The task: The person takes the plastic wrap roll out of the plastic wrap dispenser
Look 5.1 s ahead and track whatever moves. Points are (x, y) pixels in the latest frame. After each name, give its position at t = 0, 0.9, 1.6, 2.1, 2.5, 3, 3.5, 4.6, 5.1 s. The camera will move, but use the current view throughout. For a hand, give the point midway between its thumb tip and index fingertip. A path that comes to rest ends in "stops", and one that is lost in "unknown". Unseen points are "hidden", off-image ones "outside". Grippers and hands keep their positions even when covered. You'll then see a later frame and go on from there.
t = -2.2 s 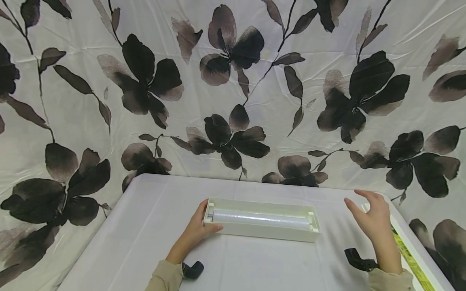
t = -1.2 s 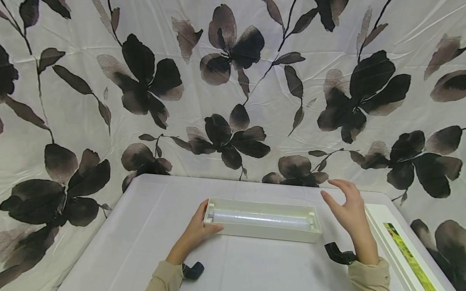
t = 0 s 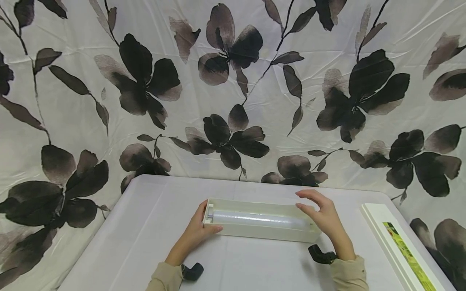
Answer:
right hand: (289, 197) (279, 213) (274, 219) stops

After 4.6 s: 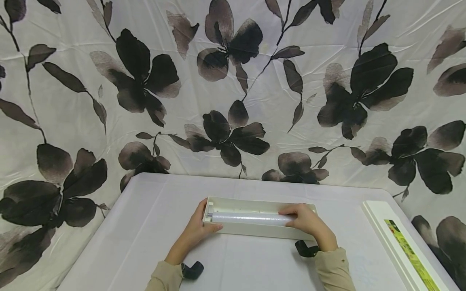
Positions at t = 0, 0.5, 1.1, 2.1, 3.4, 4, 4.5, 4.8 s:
plastic wrap roll: (260, 219) (260, 219) (260, 217) (259, 211) (264, 206) (275, 200) (286, 197) (297, 195)
right hand: (275, 218) (275, 218) (276, 216) (276, 211) (283, 208) (295, 205) (307, 206) (314, 206)

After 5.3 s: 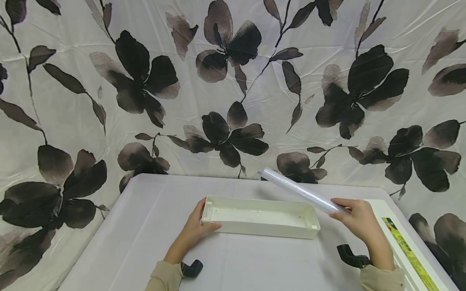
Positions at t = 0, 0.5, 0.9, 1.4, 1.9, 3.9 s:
plastic wrap roll: (305, 193) (316, 189) (326, 192) (335, 200) (344, 210) hidden
right hand: (323, 207) (332, 207) (338, 210) (348, 220) (357, 231) unknown

